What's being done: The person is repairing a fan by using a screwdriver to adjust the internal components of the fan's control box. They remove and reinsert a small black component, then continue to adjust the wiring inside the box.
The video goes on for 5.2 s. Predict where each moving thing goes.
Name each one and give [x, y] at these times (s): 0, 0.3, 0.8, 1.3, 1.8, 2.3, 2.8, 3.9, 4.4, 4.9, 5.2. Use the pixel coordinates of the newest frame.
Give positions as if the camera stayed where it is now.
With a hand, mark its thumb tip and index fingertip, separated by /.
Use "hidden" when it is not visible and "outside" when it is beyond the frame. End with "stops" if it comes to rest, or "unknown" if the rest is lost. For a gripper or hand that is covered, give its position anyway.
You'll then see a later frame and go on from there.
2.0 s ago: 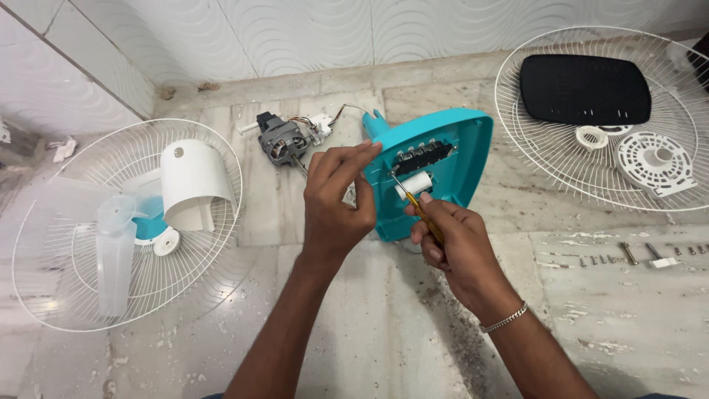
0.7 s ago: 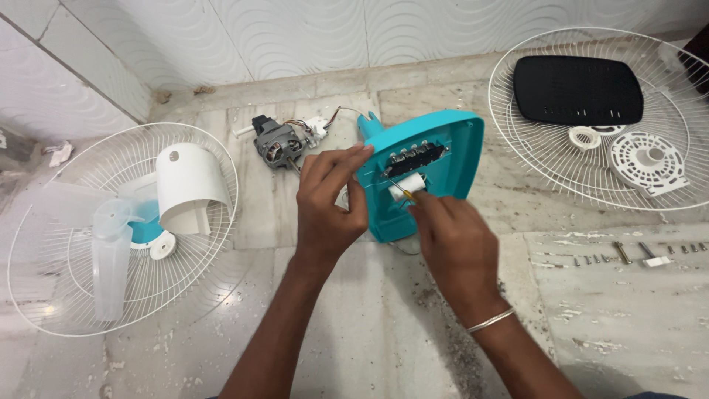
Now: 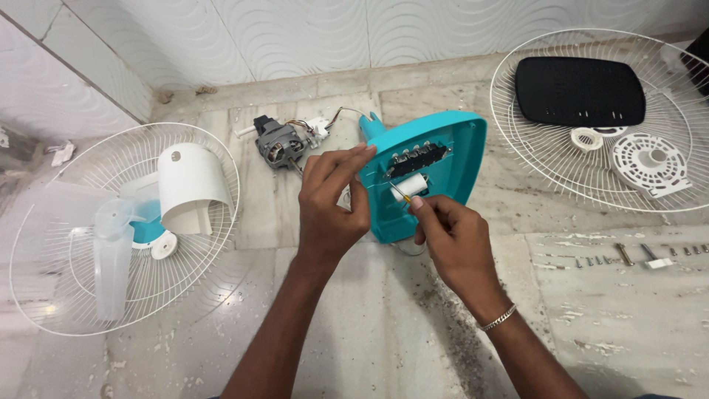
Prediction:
yellow screwdriver: [412, 204] [414, 204] [420, 204] [440, 190] [423, 200] [415, 207] [417, 206] [420, 209] [420, 206] stops
right hand: [416, 201]/[409, 217] [417, 198]/[406, 217] [412, 208]/[422, 193] [436, 189]/[436, 189] [419, 205]/[418, 207] [416, 205]/[412, 214] [411, 214]/[419, 208] [414, 205]/[413, 207] [413, 204]/[414, 205] [409, 211]/[416, 203] [420, 214]/[421, 195]

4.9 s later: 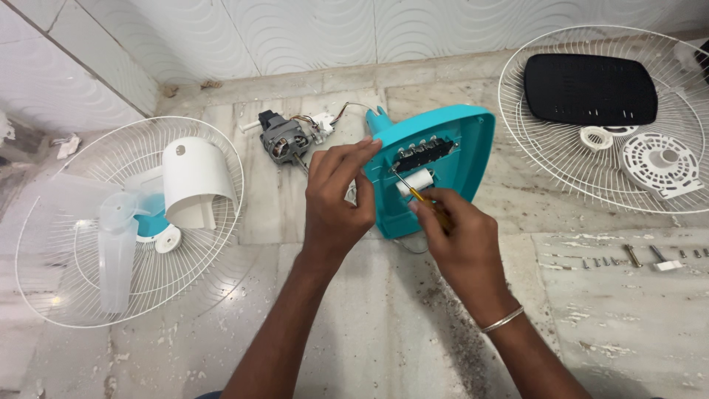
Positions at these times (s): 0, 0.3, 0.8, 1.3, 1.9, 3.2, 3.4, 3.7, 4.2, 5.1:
yellow screwdriver: [423, 201] [425, 198] [500, 183] [543, 233] [503, 267] stops
right hand: [414, 208]/[421, 200] [425, 211]/[427, 191] [485, 191]/[500, 173] [532, 236]/[542, 229] [500, 250]/[517, 250] [394, 171]/[398, 171] [391, 171]/[397, 174] [392, 171]/[396, 174] [388, 177]/[395, 170] [385, 172]/[400, 174]

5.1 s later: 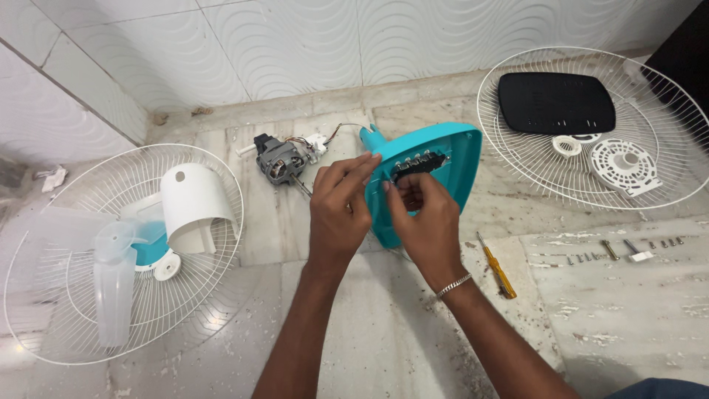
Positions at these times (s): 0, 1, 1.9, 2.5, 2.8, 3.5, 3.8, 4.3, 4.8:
small metal screw: [391, 182] [402, 196] [548, 252] hidden hidden [558, 260] stops
right hand: [387, 185]/[399, 186] [405, 202]/[408, 193] [555, 252]/[554, 248] [537, 270]/[543, 265] [535, 270]/[541, 266] [588, 221]/[595, 221] [478, 278]/[480, 271] [489, 253]/[501, 254] [484, 274]/[489, 255]

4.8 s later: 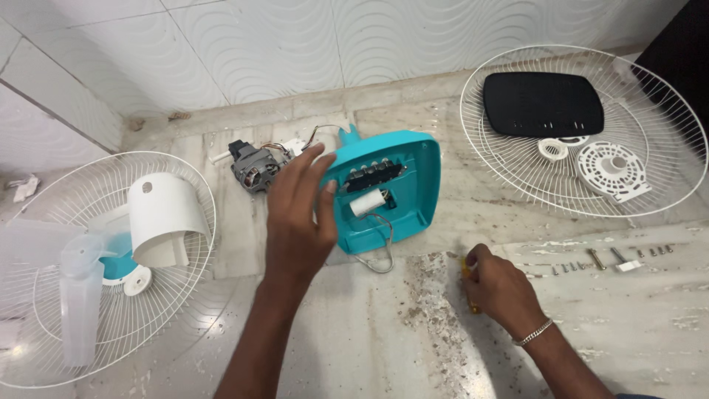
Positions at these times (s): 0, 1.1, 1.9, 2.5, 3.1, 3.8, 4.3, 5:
yellow screwdriver: [470, 282] [430, 185] [417, 194] [414, 198] [416, 192] [424, 191] stops
left hand: [328, 182]/[331, 155] [345, 191]/[348, 142] [335, 207]/[346, 141] [342, 202]/[348, 141] [337, 212]/[354, 148] stops
right hand: [465, 283]/[471, 263] [429, 192]/[430, 178] [419, 203]/[418, 195] [415, 200]/[410, 201] [416, 194]/[411, 194] [414, 195]/[421, 179] [428, 188]/[419, 188] [420, 191]/[417, 187]

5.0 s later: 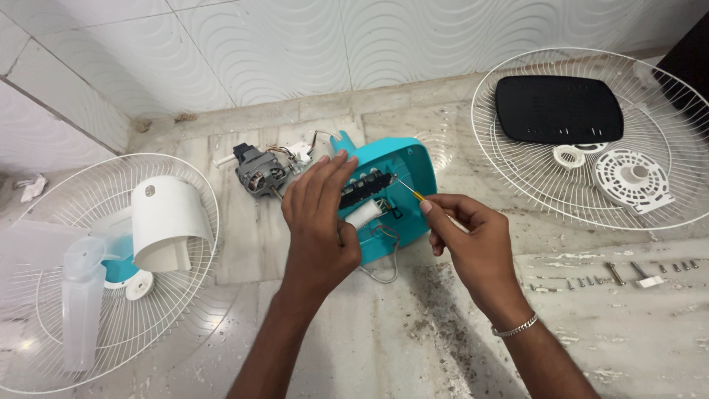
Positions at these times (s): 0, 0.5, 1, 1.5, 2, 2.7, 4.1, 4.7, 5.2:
left hand: [333, 227]/[352, 161] [332, 230]/[351, 161] [335, 223]/[349, 158] [341, 219]/[344, 160] [338, 223]/[340, 161] [342, 231]/[337, 162] [336, 224]/[337, 160] [338, 224]/[335, 160] [354, 231]/[341, 162]
right hand: [425, 207]/[422, 203] [419, 210]/[422, 199] [427, 208]/[429, 187] [434, 203]/[432, 193] [434, 206]/[429, 198] [424, 215]/[421, 188] [431, 206]/[429, 206] [428, 207]/[425, 205] [427, 204]/[418, 206]

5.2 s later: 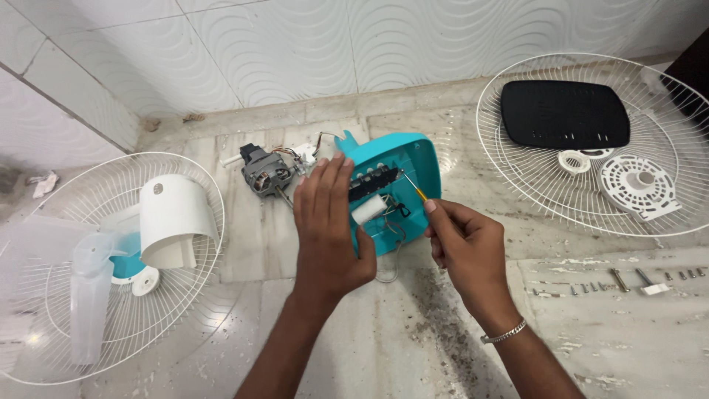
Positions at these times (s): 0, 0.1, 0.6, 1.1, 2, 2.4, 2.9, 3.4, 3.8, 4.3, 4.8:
left hand: [356, 231]/[344, 162] [355, 232]/[344, 161] [352, 230]/[343, 161] [365, 218]/[340, 158] [370, 222]/[345, 158] [369, 222]/[345, 160] [368, 221]/[344, 159] [367, 223]/[346, 160] stops
right hand: [430, 206]/[421, 207] [428, 209]/[423, 204] [435, 207]/[438, 189] [429, 209]/[431, 203] [426, 211]/[431, 194] [435, 207]/[439, 191] [431, 206]/[436, 202] [431, 206]/[435, 201] [432, 207]/[435, 200] [431, 206]/[435, 200] [432, 213]/[429, 197]

